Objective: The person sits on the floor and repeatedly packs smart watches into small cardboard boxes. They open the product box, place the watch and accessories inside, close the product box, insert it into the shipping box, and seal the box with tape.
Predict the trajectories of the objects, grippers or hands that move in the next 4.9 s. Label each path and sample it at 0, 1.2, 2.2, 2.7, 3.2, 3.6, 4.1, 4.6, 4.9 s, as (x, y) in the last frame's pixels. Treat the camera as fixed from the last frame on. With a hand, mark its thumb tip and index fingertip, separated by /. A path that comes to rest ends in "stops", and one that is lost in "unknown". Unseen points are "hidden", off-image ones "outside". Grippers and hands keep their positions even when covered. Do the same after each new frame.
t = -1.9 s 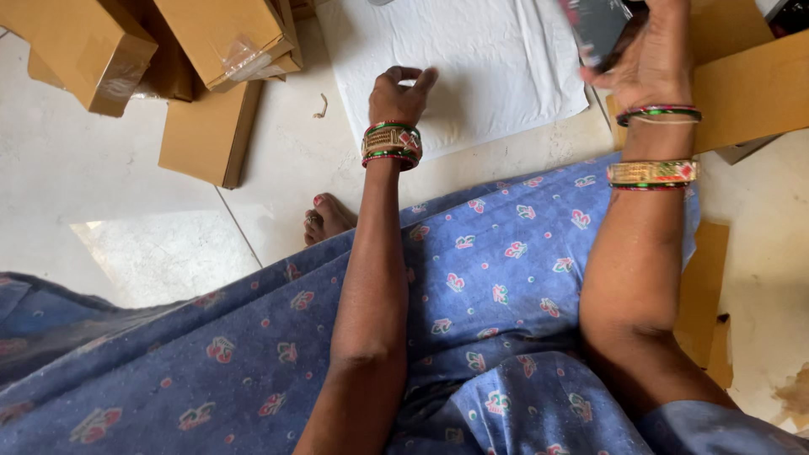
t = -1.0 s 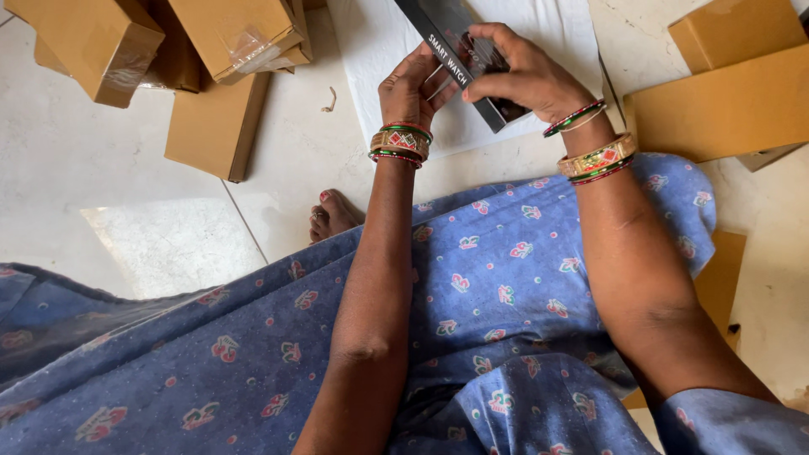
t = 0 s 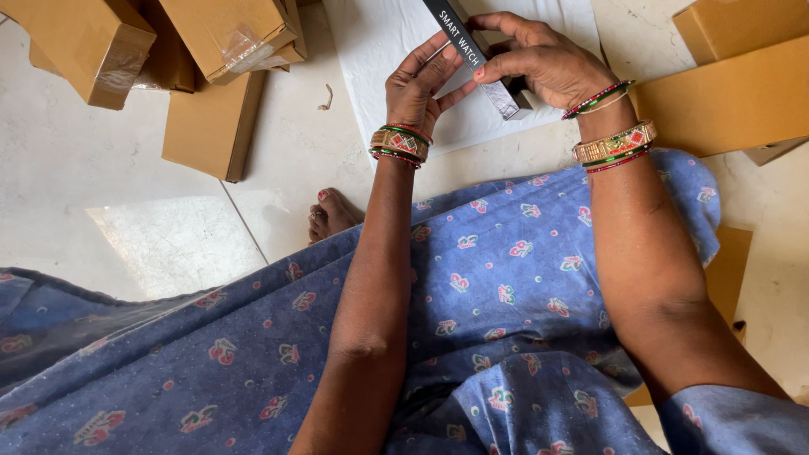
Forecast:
black smart watch box lid: (473, 44) (481, 52) (566, 36) (558, 49) (567, 52) stops
white watch box tray: (483, 70) (472, 68) (460, 63) (444, 36) (401, 54) (375, 56) (427, 58) (382, 63) (378, 67)
smart watch body: hidden hidden (423, 11) (489, 34) stops
white charging cable: hidden hidden (450, 58) (456, 73) (462, 88) (448, 99) (502, 47) (394, 103) (389, 110)
black plain strap half: hidden hidden (480, 63) (459, 56) (435, 47) (435, 47) (435, 47) (435, 47) (431, 38)
white instruction leaflet: hidden hidden (498, 51) (502, 76) stops
left hand: (447, 57)/(448, 37) (442, 57)/(443, 43) (430, 66)/(429, 56) (447, 58)/(442, 20) (380, 34)/(362, 11) (326, 46)/(330, 39) (397, 65)/(395, 68) (356, 74)/(364, 74) (347, 69)/(358, 68)
right hand: (482, 76)/(466, 30) (489, 88)/(480, 22) (525, 52)/(547, 8) (526, 45)/(550, 14) (531, 11)/(551, 29) (465, 96)/(458, 79) (497, 25)/(505, 32) (490, 23)/(495, 17) (443, 77)/(435, 44)

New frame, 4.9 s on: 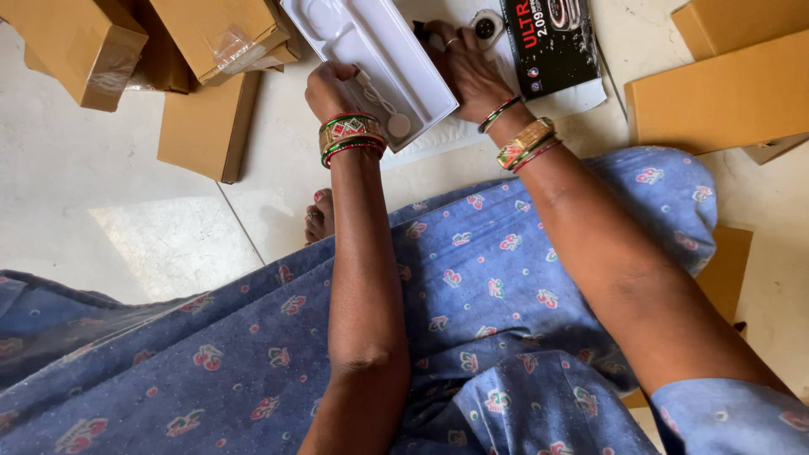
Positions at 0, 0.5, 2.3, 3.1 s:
white watch box tray: (373, 63) (388, 66) (405, 63) (407, 62)
white charging cable: (384, 106) (396, 114) (416, 104) (418, 104)
black plain strap half: (422, 33) (506, 34) (425, 50) (443, 72)
left hand: (341, 66)/(352, 65) (353, 68)/(366, 69) (369, 71)/(380, 71) (370, 67)/(382, 69)
right hand: (439, 72)/(430, 38) (483, 17)/(506, 13) (459, 4)/(476, 8) (432, 31)/(449, 34)

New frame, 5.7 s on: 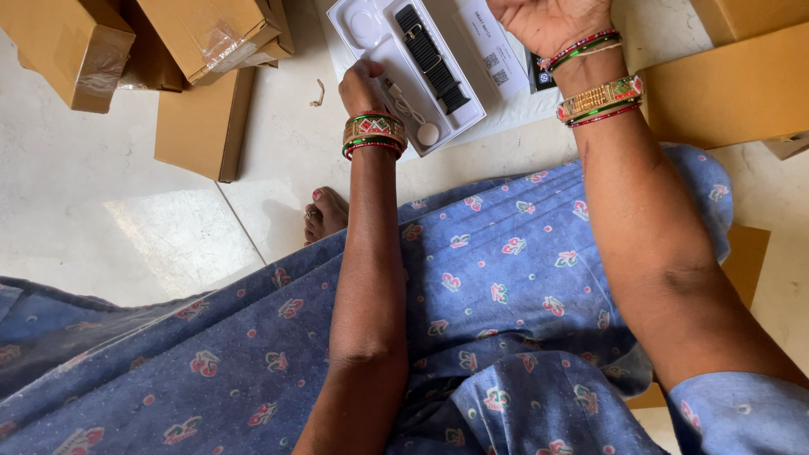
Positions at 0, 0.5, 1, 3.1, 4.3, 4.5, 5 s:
black smart watch box lid: (556, 57) (556, 57) (556, 57) (556, 57) (558, 51) (558, 51) (457, 64)
white watch box tray: (407, 66) (412, 69) (453, 87) (396, 75) (418, 67) (419, 71) (424, 76)
smart watch body: hidden hidden hidden (360, 23) (367, 24) (368, 28) (383, 18)
white charging cable: (411, 114) (415, 117) (429, 135) (405, 135) (437, 118) (438, 119) hidden
black buckle strap half: (431, 58) (437, 61) (469, 99) (420, 77) (444, 56) (445, 59) hidden
white instruction leaflet: (492, 51) (492, 51) (492, 51) (492, 47) (418, 65) (418, 68) (415, 85)
left hand: (371, 65)/(382, 66) (377, 64)/(389, 67) (415, 68)/(426, 76) (351, 67)/(364, 68) (383, 65)/(388, 55) (382, 67)/(387, 63) (388, 55)/(398, 45)

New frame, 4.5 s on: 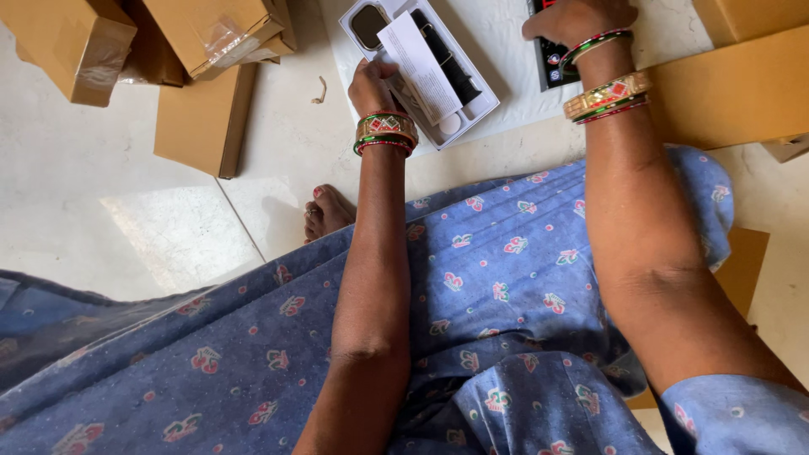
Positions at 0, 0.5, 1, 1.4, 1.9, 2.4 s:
black smart watch box lid: (562, 48) (462, 60) (449, 62) (441, 61) (422, 56) (434, 62)
white watch box tray: (420, 68) (425, 73) (432, 78) (428, 72) (412, 58) (445, 59)
smart watch body: (369, 25) (383, 15) hidden hidden hidden hidden
white instruction leaflet: (420, 66) (416, 82) hidden hidden hidden hidden
left hand: (382, 65)/(388, 60) (389, 52)/(399, 42) (383, 34)/(407, 25) (403, 21)/(419, 21) (388, 41)/(425, 23) (410, 33)/(423, 39)
right hand: (529, 27)/(553, 8) (436, 84)/outside (429, 104)/outside (427, 104)/(423, 0) (434, 102)/(432, 9) (512, 36)/(530, 3)

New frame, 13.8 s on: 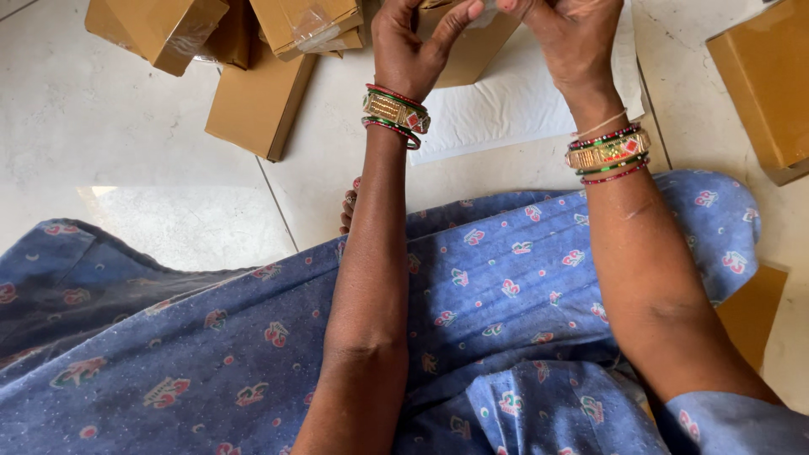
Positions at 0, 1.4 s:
brown cardboard shipping box: (465, 40) (502, 63)
left hand: (472, 11)/outside (431, 44)/(424, 78)

